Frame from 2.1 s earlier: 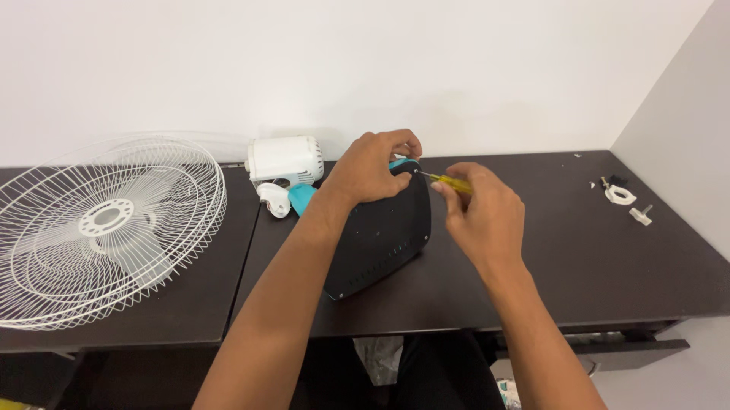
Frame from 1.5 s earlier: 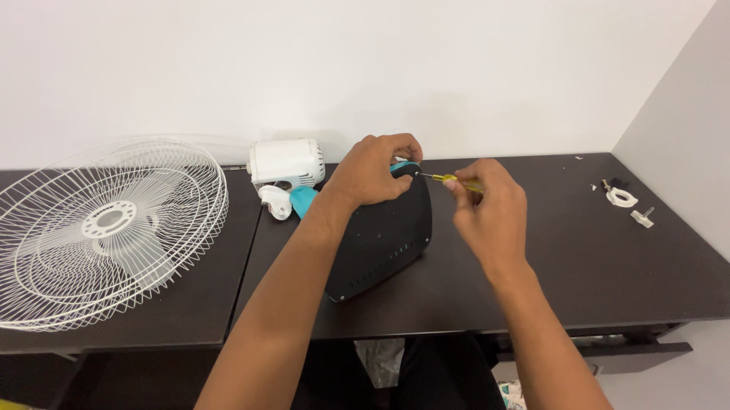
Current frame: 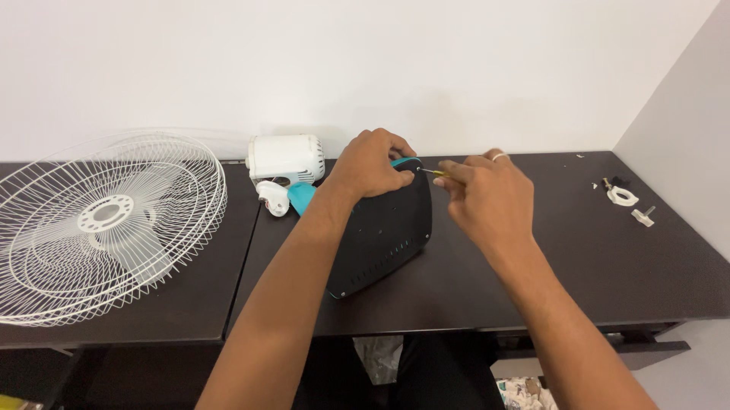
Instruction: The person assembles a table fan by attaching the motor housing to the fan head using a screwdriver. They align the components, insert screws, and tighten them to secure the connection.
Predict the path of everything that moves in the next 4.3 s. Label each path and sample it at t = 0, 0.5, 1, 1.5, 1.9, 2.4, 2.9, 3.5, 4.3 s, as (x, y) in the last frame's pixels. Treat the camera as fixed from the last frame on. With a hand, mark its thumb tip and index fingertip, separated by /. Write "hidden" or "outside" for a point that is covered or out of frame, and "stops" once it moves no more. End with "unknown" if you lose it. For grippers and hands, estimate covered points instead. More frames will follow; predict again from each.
yellow-handled screwdriver: (443, 174) (434, 174) (442, 176) (432, 174) (439, 173) (440, 179) (428, 173) (436, 175) (428, 175)
right hand: (441, 177)/(443, 167) (439, 172)/(449, 184) (436, 180)/(459, 182) (437, 174)/(449, 193) (438, 176)/(454, 177) (427, 186)/(452, 184) (431, 172)/(442, 184) (434, 179)/(453, 186) (430, 177)/(444, 192)

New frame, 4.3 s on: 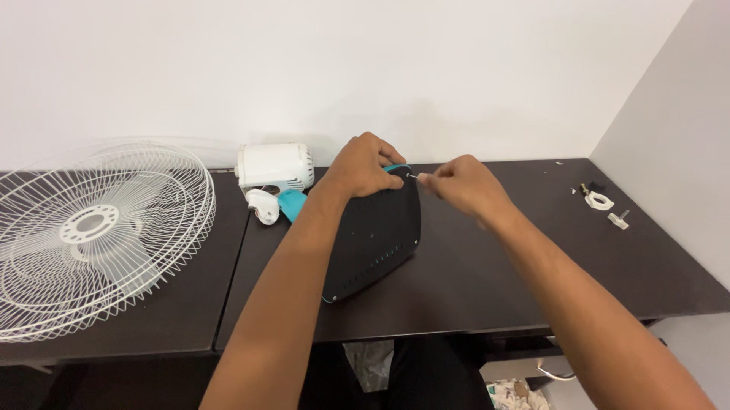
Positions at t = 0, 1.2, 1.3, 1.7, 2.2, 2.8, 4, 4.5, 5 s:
yellow-handled screwdriver: (419, 178) (417, 178) (418, 179) (439, 200) (435, 220) (423, 224) (425, 230) stops
left hand: (396, 185)/(399, 167) (395, 186)/(400, 170) (396, 187)/(401, 169) (402, 173)/(405, 166) (410, 194)/(410, 173) (413, 134)/(409, 176) (344, 198)/(361, 189) (358, 198)/(368, 189) (403, 185)/(385, 167)
right hand: (421, 179)/(435, 194) (421, 178)/(430, 186) (424, 179)/(433, 196) (426, 195)/(429, 209) (404, 234)/(417, 217) (391, 247)/(424, 221) stops

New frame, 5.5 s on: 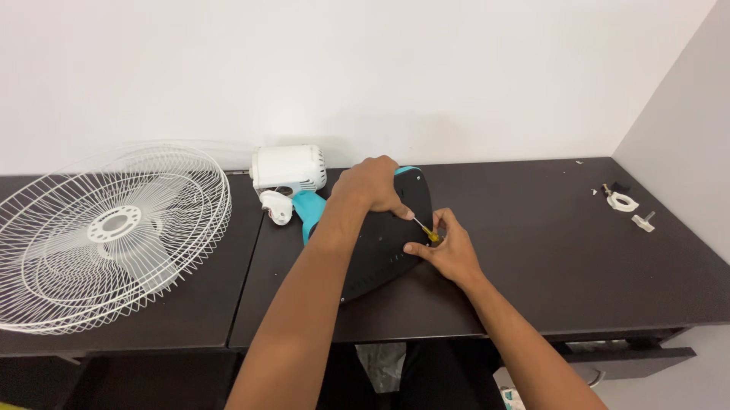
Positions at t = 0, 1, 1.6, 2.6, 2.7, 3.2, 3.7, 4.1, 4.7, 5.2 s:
yellow-handled screwdriver: (429, 232) (429, 232) (433, 228) (441, 228) (441, 229) (436, 231) (433, 229) (435, 228) (452, 228) (446, 242)
teal fan stand with black bottom: (372, 236) (373, 234) (374, 233) (385, 222) (385, 223) (381, 223) (381, 222) (382, 221) (396, 217) (416, 204)
left hand: (406, 221)/(389, 183) (403, 218)/(382, 184) (406, 213)/(380, 183) (417, 191)/(388, 171) (417, 191)/(387, 173) (415, 186)/(394, 181) (412, 187)/(393, 181) (419, 178)/(391, 177) (429, 154)/(394, 151) (398, 121)/(390, 126)
right hand: (404, 247)/(432, 228) (405, 247)/(435, 231) (404, 243)/(434, 221) (428, 222)/(436, 220) (428, 222)/(435, 222) (425, 225)/(431, 223) (424, 225)/(429, 223) (425, 223)/(427, 221) (451, 218)/(450, 210) (414, 241)/(445, 215)

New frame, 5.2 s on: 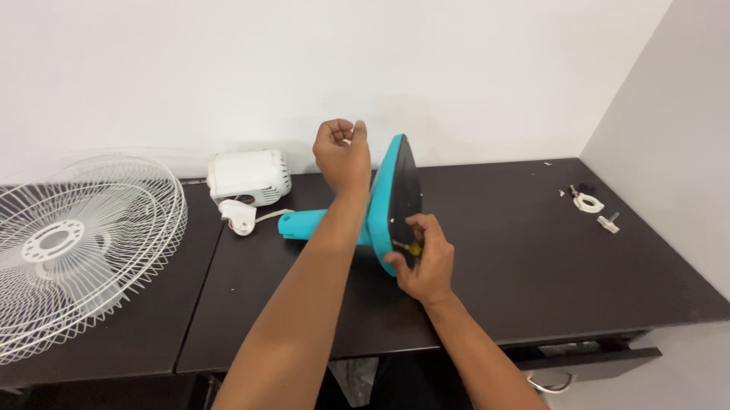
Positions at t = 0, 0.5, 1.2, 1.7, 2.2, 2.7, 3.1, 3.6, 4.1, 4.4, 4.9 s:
yellow-handled screwdriver: (412, 248) (425, 246) (461, 221) (477, 213) (500, 198) (497, 205) (495, 223) stops
teal fan stand with black bottom: (379, 211) (387, 200) (405, 182) (419, 173) (419, 174) (419, 174) (419, 174) (426, 168) (437, 167) (436, 172) (423, 166)
white fan motor housing: (249, 178) (249, 178) (242, 177) (258, 183) (269, 186) (269, 187) (270, 185) (268, 176) (248, 173) (231, 184) (253, 182)
left hand: (361, 123)/(354, 128) (240, 216)/(230, 206) (275, 218)/(252, 211) (325, 226)/(317, 211) (336, 229)/(326, 209) (325, 222)/(318, 217) (311, 204)/(306, 201) (331, 204)/(327, 189) (302, 204)/(293, 190) (292, 193)/(282, 184) (349, 191)/(338, 175)
right hand: (380, 249)/(411, 220) (397, 226)/(421, 216) (434, 206)/(459, 204) (449, 199)/(471, 199) (501, 200)/(501, 204) (499, 201)/(512, 193) (424, 247)/(417, 238) (342, 175)/(341, 162) (348, 209)/(356, 176) (350, 208)/(358, 173) (360, 185)/(354, 162)

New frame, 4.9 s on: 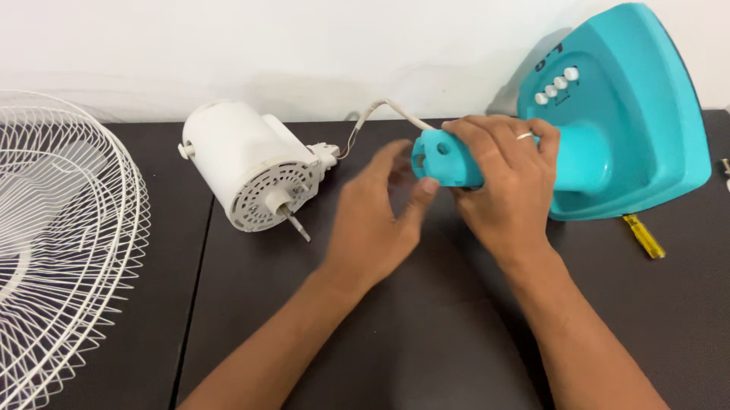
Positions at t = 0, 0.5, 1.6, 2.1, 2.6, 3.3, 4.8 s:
teal fan stand with black bottom: (593, 142) (601, 144) (608, 123) (608, 130) (606, 137) (601, 134) (617, 164)
white fan motor housing: (251, 165) (251, 165) (251, 165) (251, 165) (251, 165) (251, 165) (266, 166)
left hand: (435, 181)/(411, 145) (444, 191)/(439, 170) (410, 130)/(423, 135) (400, 148)/(410, 126) (400, 153)/(408, 148) (370, 168)/(385, 151) (343, 193)/(320, 152)
right hand: (446, 164)/(449, 126) (456, 195)/(452, 122) (453, 185)/(451, 125) (453, 191)/(442, 140) (433, 194)/(439, 139) (444, 188)/(441, 134) (467, 139)/(448, 113)

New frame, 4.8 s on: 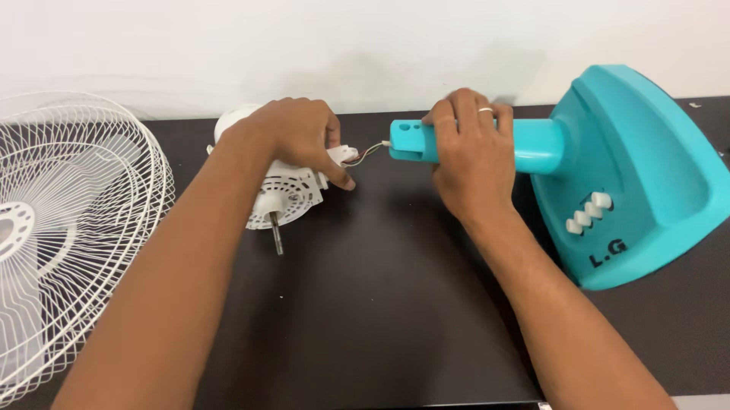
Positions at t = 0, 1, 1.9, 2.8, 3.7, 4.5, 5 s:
teal fan stand with black bottom: (593, 165) (588, 170) (594, 175) (603, 178) stops
white fan motor housing: (268, 169) (280, 196) (285, 212) stops
left hand: (339, 194)/(320, 158) (374, 213)/(362, 192) (373, 207)/(381, 207) (385, 193)/(382, 200) (383, 205)/(378, 150) (385, 229)/(387, 159) (380, 221)/(381, 207)
right hand: (453, 144)/(433, 120) (419, 193)/(419, 131) (433, 194)/(423, 154) (417, 193)/(429, 148) (412, 200)/(425, 152) stops

